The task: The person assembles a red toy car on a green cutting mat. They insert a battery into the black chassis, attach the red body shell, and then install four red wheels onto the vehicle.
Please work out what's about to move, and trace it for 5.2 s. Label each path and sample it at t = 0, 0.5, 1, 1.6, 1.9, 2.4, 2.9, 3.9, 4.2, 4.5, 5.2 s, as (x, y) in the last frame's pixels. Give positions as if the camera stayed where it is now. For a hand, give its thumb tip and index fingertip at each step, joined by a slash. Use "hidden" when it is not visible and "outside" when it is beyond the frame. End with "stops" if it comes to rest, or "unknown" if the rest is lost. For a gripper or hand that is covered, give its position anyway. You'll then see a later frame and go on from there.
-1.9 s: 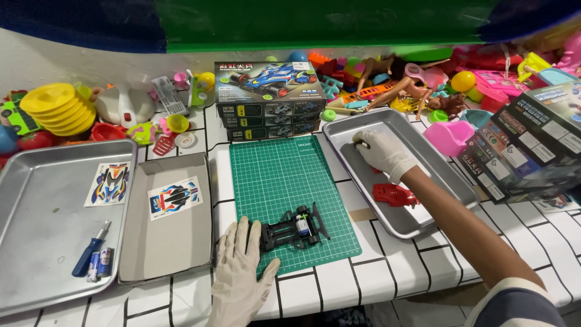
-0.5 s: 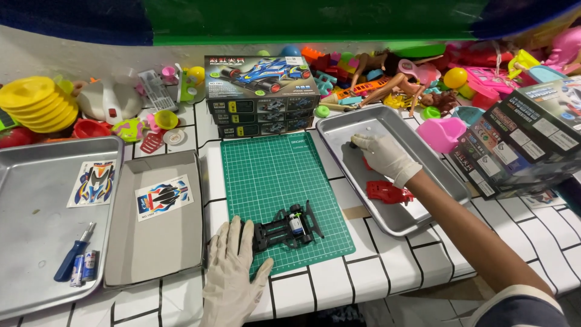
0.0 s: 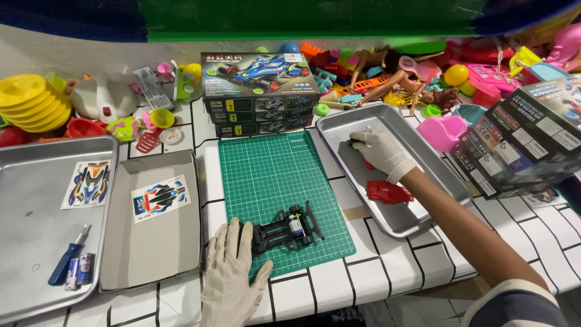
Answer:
black toy wheel: (353, 143) hidden hidden (354, 140) (355, 139) (403, 143) hidden hidden (328, 239) (316, 241) (310, 252)
thin metal axle: hidden hidden hidden hidden hidden hidden hidden hidden hidden (305, 252) (303, 265)
left hand: (269, 261)/(248, 223) (270, 260)/(247, 220) (270, 260)/(247, 219) (269, 261)/(247, 221) (268, 259)/(247, 220) (268, 259)/(247, 221) (268, 260)/(237, 220) (293, 265)/(290, 259) (264, 267)/(272, 260) (296, 274)/(301, 258) (301, 280)/(298, 261)
right hand: (354, 144)/(349, 136) (370, 153)/(350, 138) (371, 156)/(349, 140) (354, 144)/(350, 144) (359, 141)/(354, 136) (409, 149)/(389, 143) (387, 152)/(385, 157) (302, 265)/(297, 262) (320, 248)/(318, 227) (310, 250)/(313, 227) (313, 258)/(315, 250)

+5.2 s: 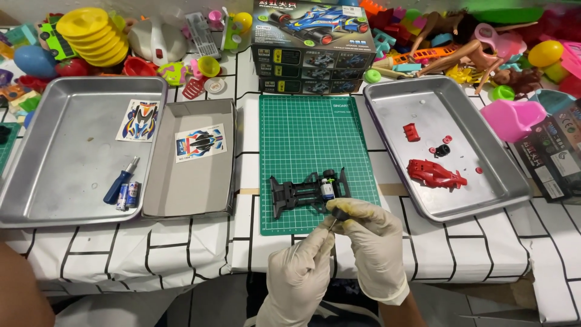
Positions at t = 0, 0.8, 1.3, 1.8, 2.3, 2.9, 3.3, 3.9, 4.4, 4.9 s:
black toy car chassis: (308, 192) (308, 192) (317, 192) (323, 190) (324, 189) (322, 188) (323, 193) (324, 200) (343, 211) (350, 214)
black toy wheel: (340, 213) (339, 218) (373, 208) (350, 237) (349, 233) (341, 214) (347, 213) (353, 211) hidden hidden
thin metal axle: (332, 224) (333, 228) (362, 204) (337, 231) (337, 229) (333, 211) hidden hidden hidden hidden
left hand: (328, 238)/(328, 218) (334, 232)/(334, 225) (310, 222)/(292, 183) (319, 231)/(295, 190) (329, 230)/(298, 193) (334, 233)/(303, 188) (328, 225)/(302, 186) (333, 234)/(307, 190) (350, 216)/(342, 208) (358, 212)/(348, 206)
right hand: (343, 219)/(346, 212) (342, 228)/(345, 215) (369, 218)/(372, 196) (346, 244)/(347, 226) (346, 240)/(348, 221) (338, 221)/(342, 212) (348, 224)/(353, 216) (359, 215)/(361, 204) (376, 212)/(378, 193) (378, 213)/(390, 203)

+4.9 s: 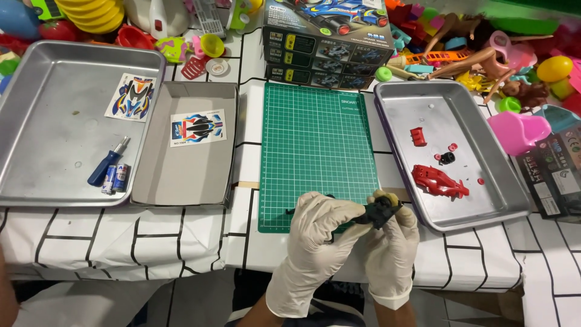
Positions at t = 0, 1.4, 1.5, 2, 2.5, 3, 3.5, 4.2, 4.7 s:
black toy car chassis: (354, 216) (350, 220) (351, 219) (327, 190) (329, 187) (319, 179) (321, 188) (314, 186) (326, 184)
black toy wheel: hidden hidden hidden (355, 204) (353, 208) (347, 195) (335, 170) (316, 171) (301, 172)
left hand: (371, 219)/(362, 212) (363, 221)/(355, 215) (363, 220)/(355, 215) (321, 201)/(329, 200) (323, 251)/(331, 222) (316, 222)/(310, 200) (319, 198)/(308, 171) (311, 179)/(288, 160) (327, 179)/(319, 168)
right hand: (385, 217)/(398, 208) (377, 216)/(383, 201) (376, 217)/(381, 202) (367, 215)/(367, 197) (333, 218)/(353, 187) (321, 210)/(341, 178) (356, 182)/(344, 163) (328, 189)/(332, 174) (342, 204)/(343, 176)

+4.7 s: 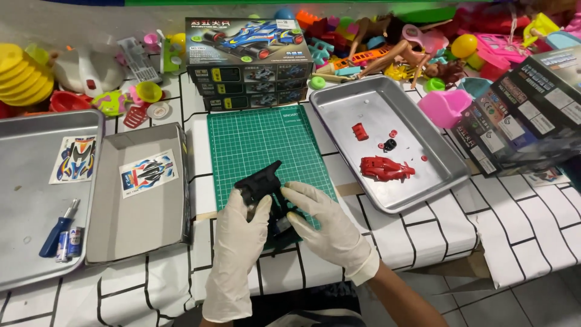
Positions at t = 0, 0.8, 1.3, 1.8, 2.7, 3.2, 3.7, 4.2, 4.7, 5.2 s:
black toy car chassis: (271, 202) (265, 220) (272, 218) (274, 218) (274, 216) (269, 210) (272, 211) (273, 208) (285, 213) (284, 214)
black toy wheel: (245, 195) (236, 210) (243, 217) (247, 219) hidden hidden hidden hidden (248, 219) (251, 224)
black toy wheel: (390, 144) (398, 126) (282, 191) (285, 193) (282, 188) (273, 185) (274, 188) (265, 186) (269, 191) (266, 192)
left hand: (269, 197)/(263, 187) (242, 232)/(250, 209) (259, 224)/(252, 213) (260, 220)/(253, 214) (256, 213)/(259, 236) (255, 217)/(254, 232) (257, 220)/(256, 233) (247, 212)/(246, 220) (257, 213)/(240, 201) (267, 219)/(237, 204)
right hand: (290, 216)/(282, 191) (398, 134)/(396, 118) (283, 201)/(282, 189) (286, 202)/(287, 188) (285, 200)/(285, 184) (264, 228)/(272, 178) (265, 222)/(269, 182) (274, 229)/(288, 165) (370, 170)/(381, 147) (388, 185)/(387, 173)

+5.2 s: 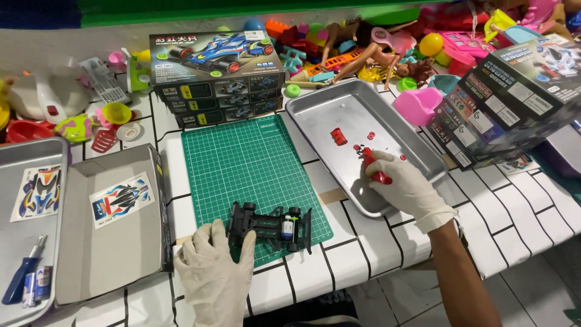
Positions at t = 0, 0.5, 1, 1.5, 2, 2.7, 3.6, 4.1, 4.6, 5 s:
black toy car chassis: (269, 228) (258, 230) (255, 235) (251, 234) (246, 234) (277, 207) (242, 231) (243, 244) (241, 244) (233, 247)
red car body shell: (377, 168) (413, 131) (261, 223) (252, 230) (250, 230) (275, 218) (255, 245) (255, 252) (253, 250) (242, 253)
black toy wheel: (249, 207) (240, 205) (239, 206) (237, 206) (222, 210) (241, 210) hidden hidden hidden hidden
left hand: (252, 235)/(220, 223) (227, 233)/(227, 233) (217, 232)/(230, 221) (214, 233)/(228, 223) (223, 230)/(221, 228) (227, 268)/(164, 223) (276, 260)/(265, 229) (269, 257)/(238, 218) (268, 253)/(236, 217) (250, 250)/(246, 235)
right hand: (371, 188)/(368, 176) (407, 155)/(419, 124) (291, 235)/(272, 214) (278, 241)/(261, 221) (283, 243)/(272, 205) (291, 224)/(296, 188) (266, 249)/(273, 211) (254, 267)/(258, 230) (254, 265)/(255, 229) (340, 137)/(345, 128)

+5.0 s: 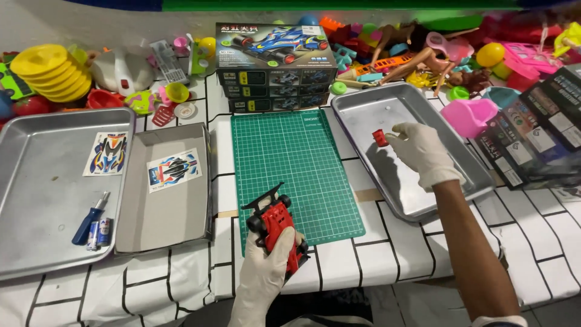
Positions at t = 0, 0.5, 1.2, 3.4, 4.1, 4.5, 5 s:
black toy car chassis: (272, 225) (284, 228) (281, 232) (312, 297) (302, 285) (302, 283) (295, 275)
red car body shell: (280, 232) (289, 230) (287, 233) (324, 302) (314, 290) (311, 287) (304, 281)
small red rear spoiler: (380, 138) (377, 138) (317, 188) hidden (325, 303) (323, 303) (313, 289)
left hand: (289, 229)/(284, 217) (283, 231)/(297, 225) (303, 240)/(292, 219) (330, 323)/(316, 254) (309, 299)/(306, 249) (313, 305)/(306, 250) (310, 295)/(297, 241)
right hand: (386, 135)/(391, 127) (377, 144)/(371, 139) (322, 198)/(315, 184) unknown

